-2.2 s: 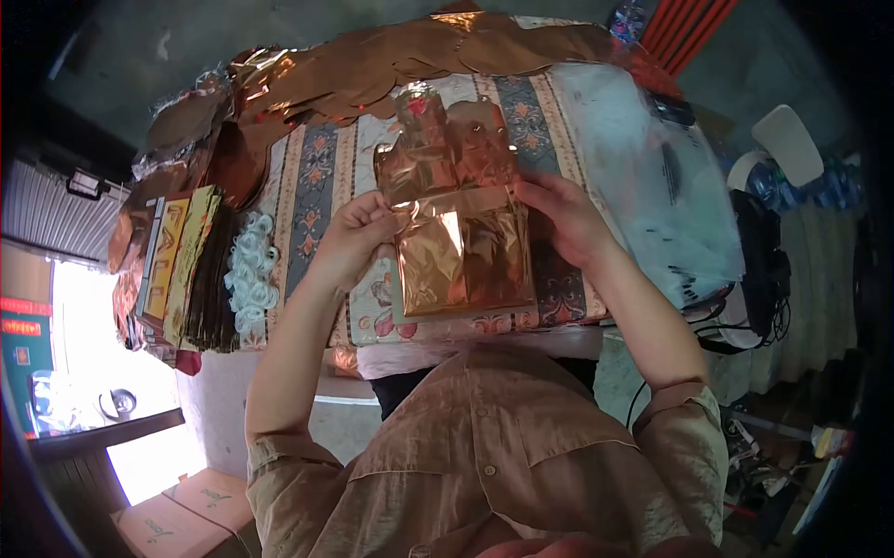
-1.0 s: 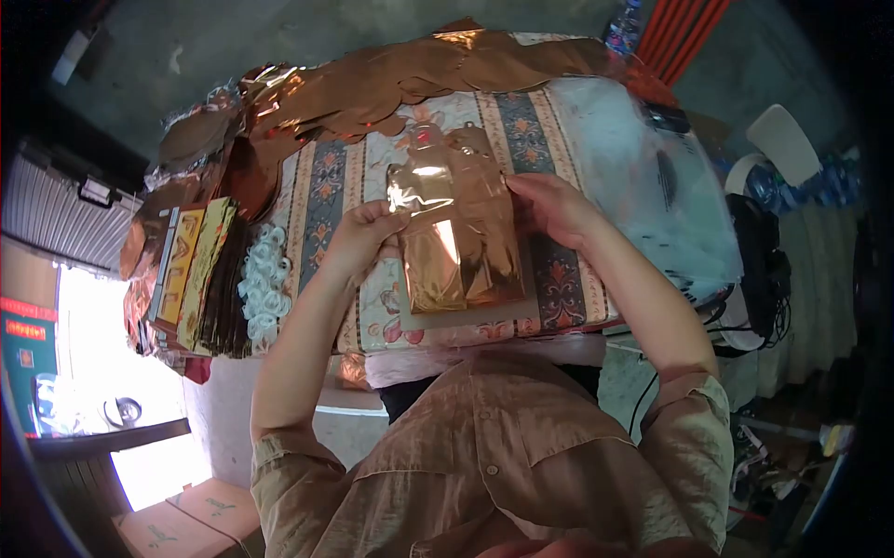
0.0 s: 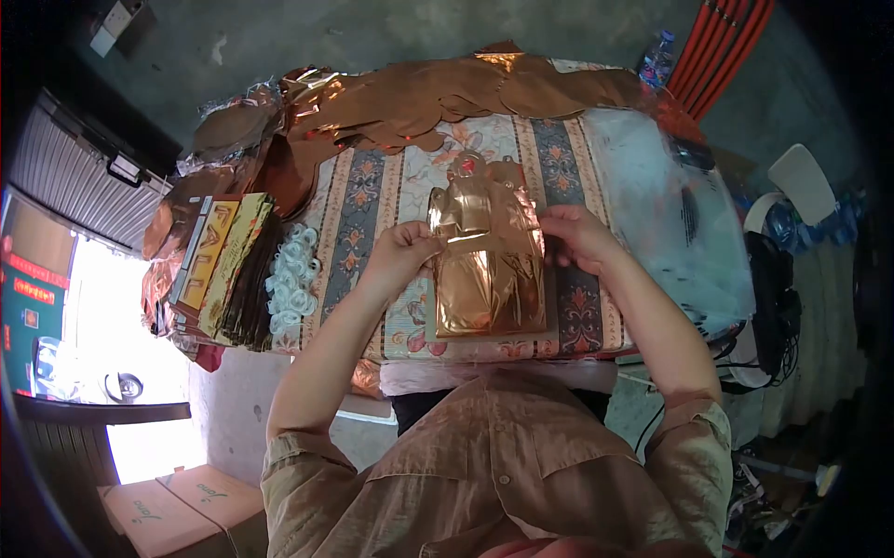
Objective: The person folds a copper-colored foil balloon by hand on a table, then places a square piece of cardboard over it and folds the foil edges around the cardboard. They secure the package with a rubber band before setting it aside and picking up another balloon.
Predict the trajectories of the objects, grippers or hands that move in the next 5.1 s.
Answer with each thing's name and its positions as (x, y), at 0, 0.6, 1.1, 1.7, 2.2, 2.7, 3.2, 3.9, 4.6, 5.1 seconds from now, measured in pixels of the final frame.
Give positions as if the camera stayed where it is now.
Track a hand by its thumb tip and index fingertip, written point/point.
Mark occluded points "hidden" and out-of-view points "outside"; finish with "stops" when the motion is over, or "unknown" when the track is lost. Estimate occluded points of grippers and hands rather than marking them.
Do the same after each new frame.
copper foil balloon: (486, 248) (489, 252) (487, 253) (486, 257) (489, 267) (493, 290) (493, 297) (492, 301) (485, 302) (482, 304)
left hand: (443, 240)/(438, 247) (444, 240)/(439, 248) (441, 242)/(445, 243) (440, 240)/(440, 246) (439, 253)/(432, 260) (433, 262)/(437, 253) (423, 278)/(441, 254) (458, 327)/(466, 293) stops
right hand: (533, 222)/(528, 229) (532, 217)/(527, 231) (531, 222)/(532, 232) (528, 232)/(527, 229) (529, 242)/(532, 241) (540, 251)/(528, 236) (543, 262)/(530, 252) (543, 262)/(531, 254) (509, 280)/(496, 237) (505, 305)/(493, 252)

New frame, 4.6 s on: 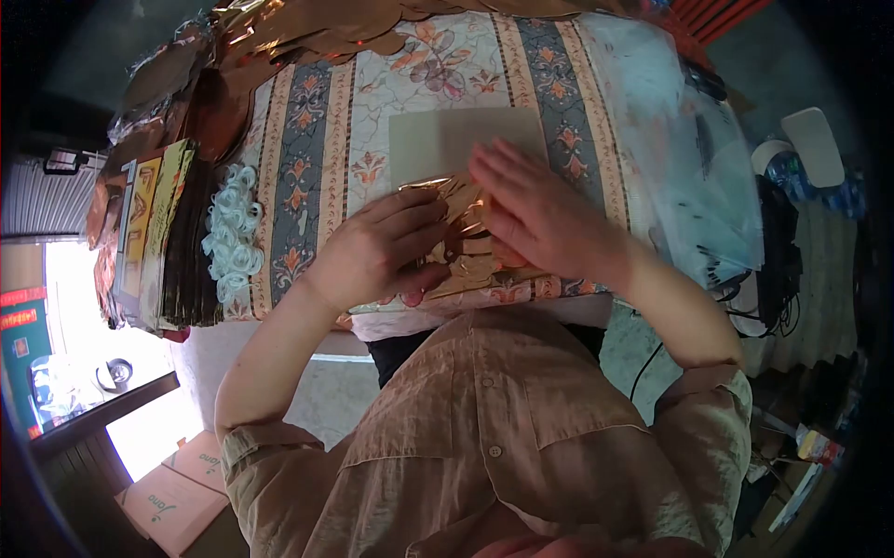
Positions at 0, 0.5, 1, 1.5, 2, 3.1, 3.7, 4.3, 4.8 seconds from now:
left hand: (435, 269)/(446, 227) (433, 273)/(444, 228) (376, 223)/(399, 186) (393, 229)/(414, 206) (392, 231)/(413, 210) (413, 233)/(416, 204) (393, 225)/(416, 207) (396, 229)/(413, 210) (398, 235)/(415, 213)
right hand: (498, 209)/(479, 154) (492, 237)/(475, 173) (484, 247)/(475, 172) unknown

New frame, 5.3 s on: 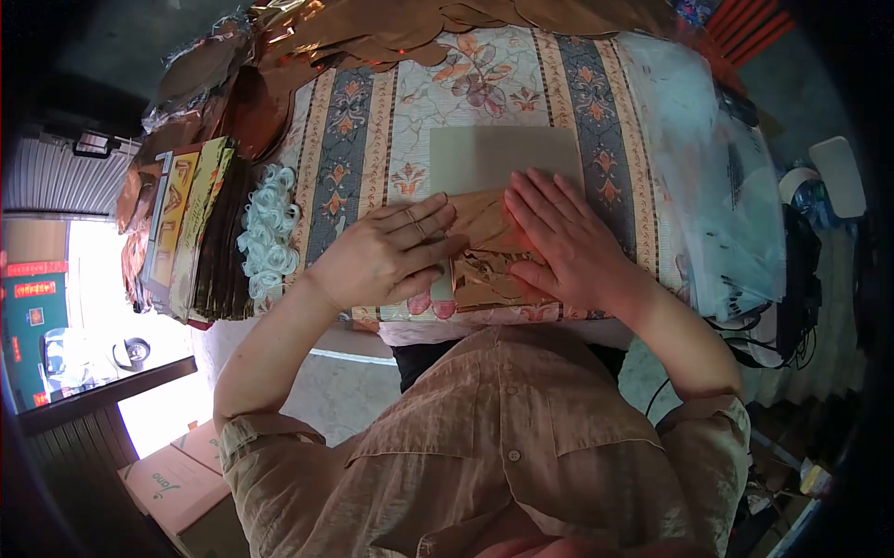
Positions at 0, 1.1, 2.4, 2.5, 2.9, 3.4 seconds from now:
copper foil balloon: (494, 248) (494, 286) (497, 288) (498, 287) (499, 287) (510, 279)
left hand: (433, 273)/(455, 238) (453, 330)/(464, 283) (459, 345)/(460, 294) (460, 338)/(464, 290) (457, 315)/(469, 285) (444, 299)/(459, 278)
right hand: (516, 265)/(512, 191) (517, 301)/(510, 226) (519, 316)/(507, 224) (519, 314)/(507, 225) (517, 313)/(509, 225) (547, 289)/(523, 196)

